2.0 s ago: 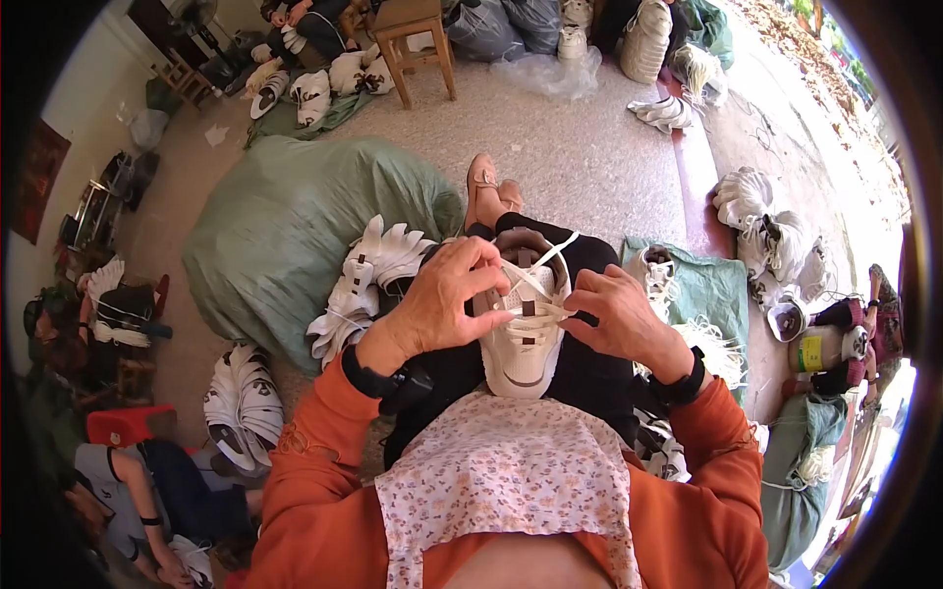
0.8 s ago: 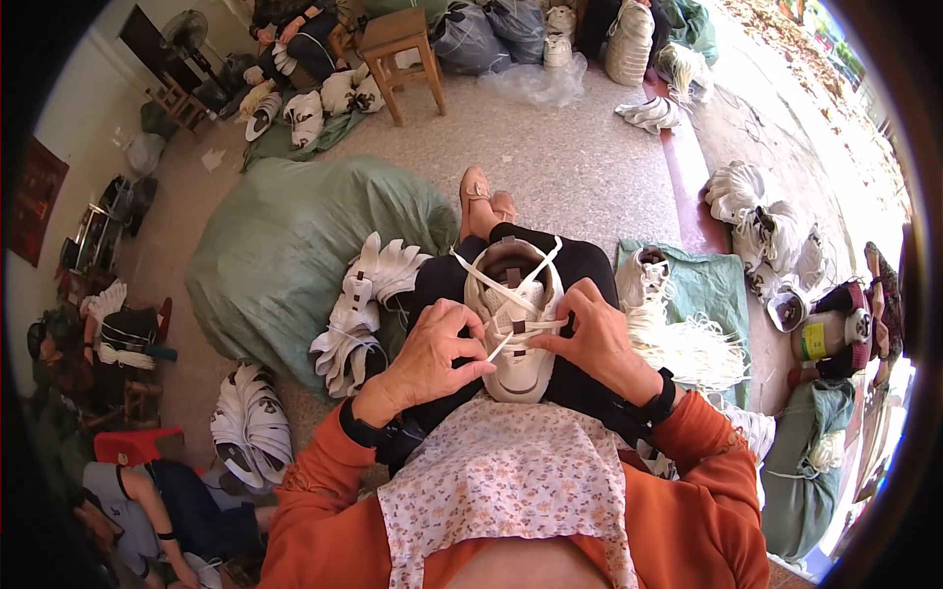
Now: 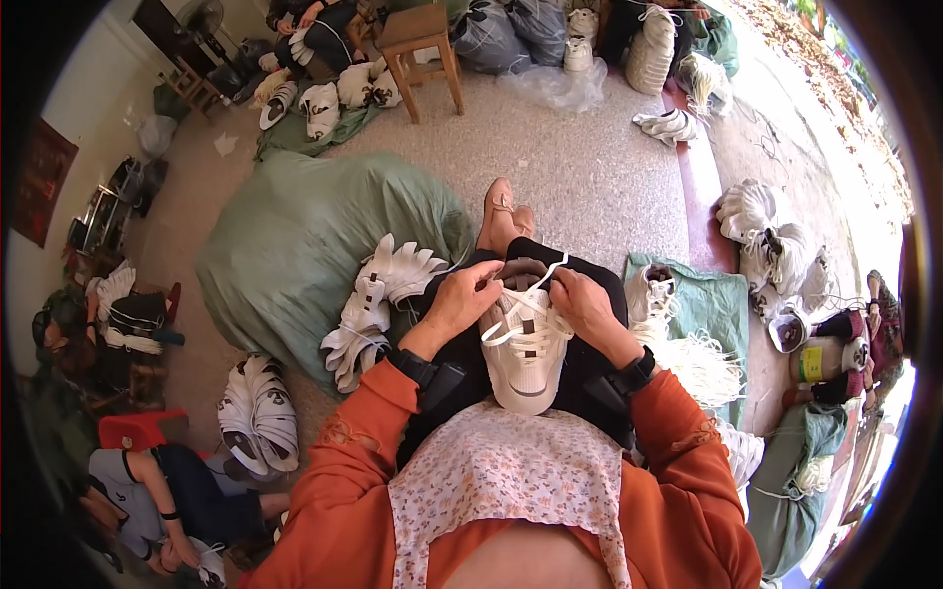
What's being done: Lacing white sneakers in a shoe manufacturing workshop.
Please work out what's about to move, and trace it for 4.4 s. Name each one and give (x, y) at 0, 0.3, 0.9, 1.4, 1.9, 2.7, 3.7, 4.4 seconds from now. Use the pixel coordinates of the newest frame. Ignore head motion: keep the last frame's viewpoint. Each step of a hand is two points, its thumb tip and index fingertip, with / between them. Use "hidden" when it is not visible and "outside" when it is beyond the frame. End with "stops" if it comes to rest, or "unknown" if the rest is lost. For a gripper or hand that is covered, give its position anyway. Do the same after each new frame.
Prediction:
left hand: (498, 285)/(496, 264) (505, 277)/(508, 255) (517, 292)/(503, 288) (375, 330)/(367, 332) (324, 300)/(328, 296) (484, 327)/(485, 335) (495, 318)/(495, 293) (518, 331)/(515, 317)
right hand: (553, 283)/(555, 283) (545, 256)/(555, 283) (613, 259)/(596, 265) (670, 283)/(657, 281) (578, 324)/(570, 331) (570, 324)/(575, 329) (557, 294)/(552, 287) (558, 263)/(560, 258)

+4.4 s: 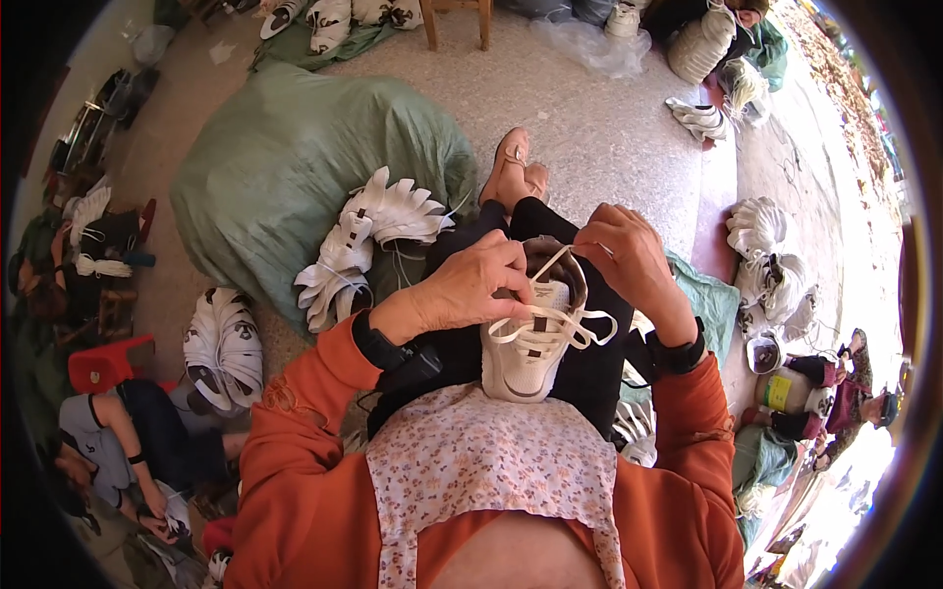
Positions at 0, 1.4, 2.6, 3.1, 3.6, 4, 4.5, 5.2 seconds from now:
white sneaker upper: (528, 327) (536, 325) (531, 324) (532, 325) (603, 342) (595, 344) (540, 319) hidden
white shoelace: (542, 321) (544, 312) (538, 316) (544, 323) (657, 353) (620, 383) (559, 333) hidden
white sneaker upper: hidden hidden hidden hidden (526, 321) (527, 316) (421, 267) (523, 322)
left hand: (523, 319)/(522, 303) (523, 263)/(521, 260) (527, 278)/(522, 276) (536, 265)/(543, 272) (529, 256)/(516, 239) (541, 280)/(547, 250) (381, 171)/(418, 160) (549, 246)/(540, 225)
right hand: (581, 253)/(584, 248) (620, 300)/(604, 308) (583, 363)/(588, 334) (599, 269)/(603, 237) (625, 304)/(617, 277) (633, 326)/(618, 287) (576, 267)/(581, 250) (562, 258)/(559, 233)

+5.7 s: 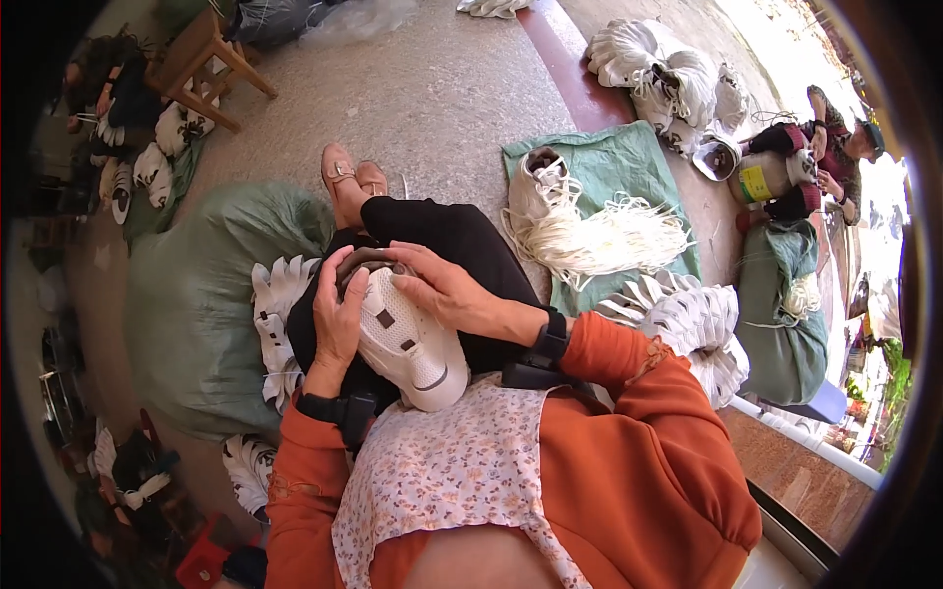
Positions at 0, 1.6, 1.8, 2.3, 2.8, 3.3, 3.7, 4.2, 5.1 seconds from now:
white shoelace: hidden (393, 273) (350, 307) (312, 365) (417, 348) (411, 366) (422, 359) stops
left hand: (361, 272)/(354, 250) (400, 291)/(389, 210) (326, 357)/(340, 356) (174, 447)/(176, 445) (202, 465)/(201, 453) (227, 377)/(220, 348) (401, 342)/(396, 323) (401, 340)/(393, 325) (409, 344)/(407, 335)
right hand: (404, 271)/(394, 254) (416, 273)/(420, 270) (395, 280)/(407, 282) (519, 242)/(544, 271) (702, 167)/(693, 163) (595, 167)/(584, 153) (447, 323)/(445, 316) (454, 327)/(440, 320) (450, 336)/(430, 329)

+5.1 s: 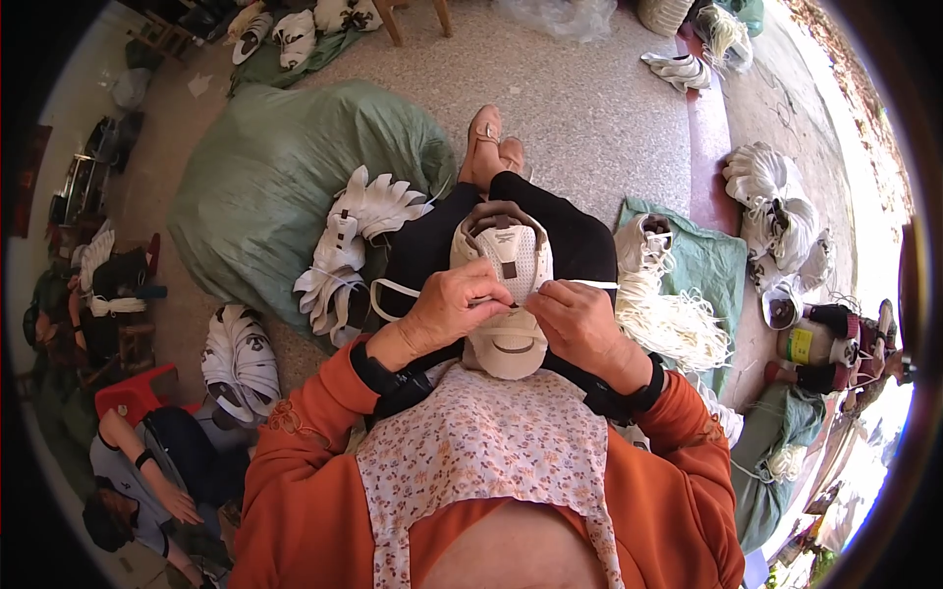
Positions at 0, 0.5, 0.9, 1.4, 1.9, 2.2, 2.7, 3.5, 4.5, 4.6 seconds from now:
white shoelace: (504, 328) (502, 327) (503, 326) (493, 324) (503, 328) (502, 328) (482, 323) (506, 304) stops
left hand: (501, 311)/(505, 301) (501, 310)/(504, 299) (499, 319)/(504, 296) (494, 319)/(496, 290) (497, 319)/(498, 300) (496, 312)/(495, 305) (336, 285)/(331, 264) (301, 304)/(295, 300) (216, 361)/(220, 361) (235, 380)/(239, 382)
right hand: (542, 323)/(532, 308) (538, 328)/(526, 309) (528, 314)/(522, 301) (519, 324)/(508, 305) (521, 311)/(517, 301) (522, 310)/(517, 297) (563, 306)/(550, 281) (775, 272)/(774, 283) (740, 341)/(739, 350) (756, 343)/(754, 351)

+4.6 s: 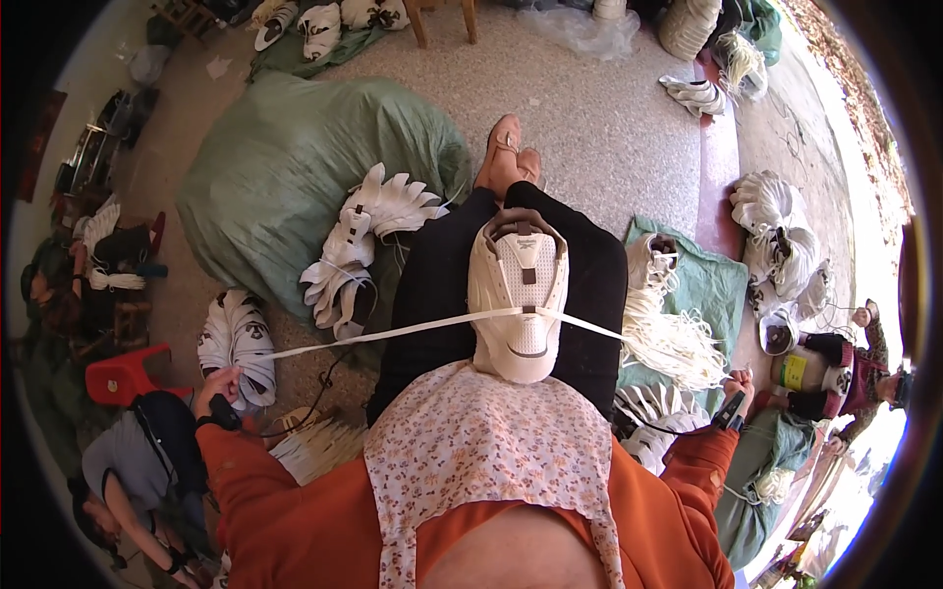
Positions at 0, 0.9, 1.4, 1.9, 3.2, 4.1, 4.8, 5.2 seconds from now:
white shoelace: (519, 311) (512, 311) (541, 313) (544, 315) (530, 310) stops
left hand: (231, 364)/(235, 367) (140, 337)/(142, 333) (521, 304)/(524, 297) (535, 312)/(531, 314) (496, 316)/(486, 321) (498, 303)/(498, 281) (498, 317)/(495, 295) (506, 313)/(496, 296)
right hand: (750, 367)/(747, 375) (739, 342)/(736, 345) (566, 316)/(565, 314) (559, 323)/(556, 327) (558, 312)/(557, 297) (565, 317)/(559, 298) (519, 302)/(512, 299) (520, 299)/(518, 293)

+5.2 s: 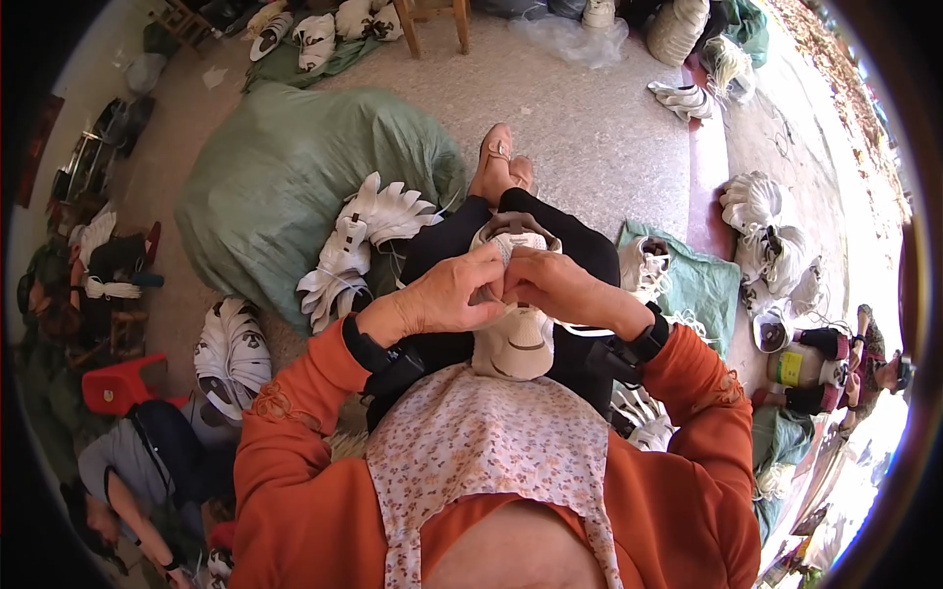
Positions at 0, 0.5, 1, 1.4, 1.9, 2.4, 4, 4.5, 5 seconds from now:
white shoelace: (525, 308) (547, 314) (534, 305) (538, 303) (514, 287) (528, 273) (601, 202) (536, 279) (525, 286)
left hand: (500, 313)/(490, 296) (531, 299)/(536, 294) (532, 301)/(536, 293) (535, 304)/(541, 296) (484, 221)/(497, 224) (536, 247)/(553, 223) (506, 319)/(509, 302) (512, 317)/(512, 308) (503, 315)/(507, 307)
right hand: (513, 299)/(511, 293) (556, 306)/(550, 283) (551, 317)/(555, 300) (553, 308)/(559, 300) (549, 310)/(541, 281) (522, 257)/(508, 270) unknown

